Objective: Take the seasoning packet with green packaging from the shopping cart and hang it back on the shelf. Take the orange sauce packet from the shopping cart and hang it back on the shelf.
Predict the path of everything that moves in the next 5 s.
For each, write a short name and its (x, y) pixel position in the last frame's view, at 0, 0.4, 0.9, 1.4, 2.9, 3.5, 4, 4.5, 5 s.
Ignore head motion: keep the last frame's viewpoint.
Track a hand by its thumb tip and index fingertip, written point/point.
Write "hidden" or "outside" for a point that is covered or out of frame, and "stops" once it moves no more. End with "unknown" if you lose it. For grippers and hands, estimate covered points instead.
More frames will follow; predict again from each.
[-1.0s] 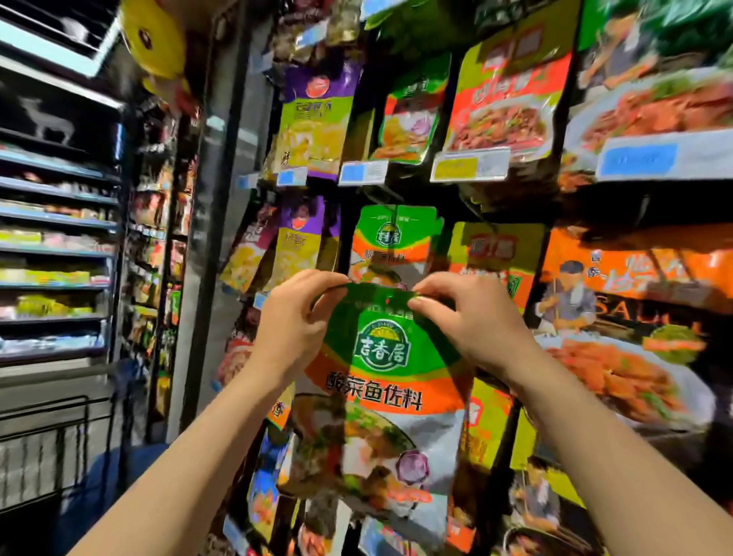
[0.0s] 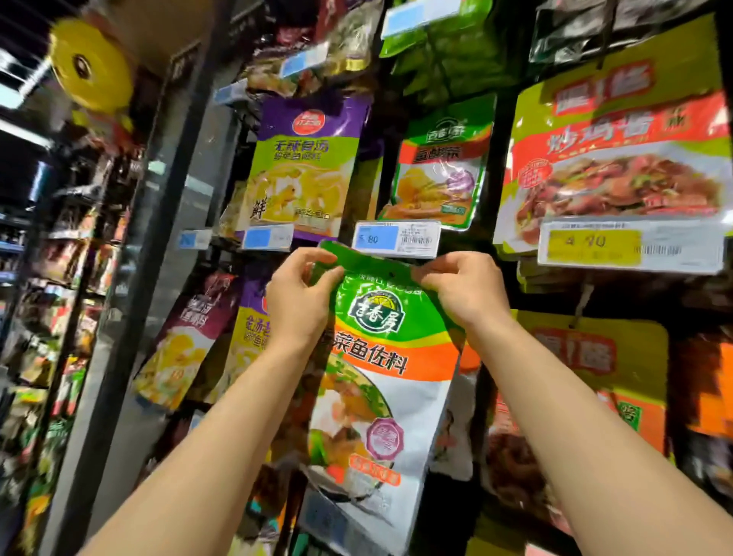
green and white seasoning packet: (376, 390) (371, 379) (376, 382) (369, 382) (421, 382) (435, 390) stops
left hand: (341, 268)/(338, 262) (341, 268)/(338, 254) (342, 270)/(340, 252) (334, 265)/(325, 250) (417, 400)/(408, 333) outside unknown
right hand: (411, 273)/(411, 270) (402, 262)/(403, 249) (396, 264)/(397, 264) (403, 273)/(396, 263) (416, 402)/(421, 334) outside/(270, 527) unknown

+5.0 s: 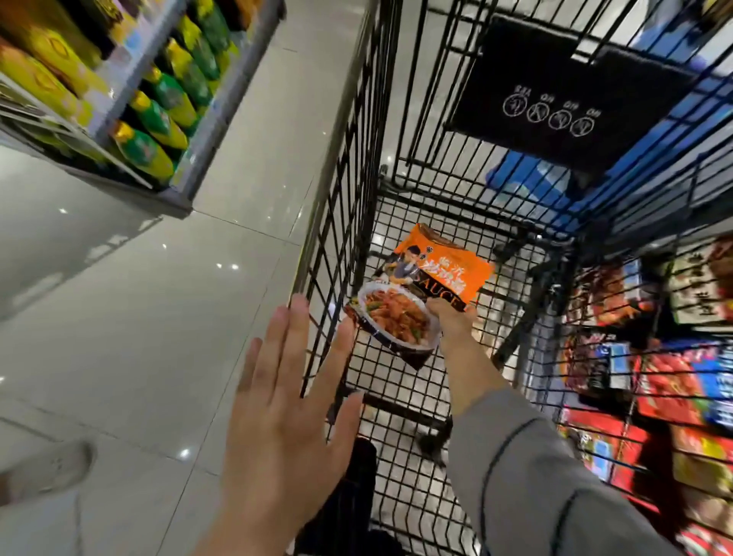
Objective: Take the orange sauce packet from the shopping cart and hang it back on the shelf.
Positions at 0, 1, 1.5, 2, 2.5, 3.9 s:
orange sauce packet: (418, 295) outside hidden hidden hidden hidden
left hand: (352, 387)/(334, 319) outside/(650, 441) unknown
right hand: (427, 304)/(459, 305) outside unknown

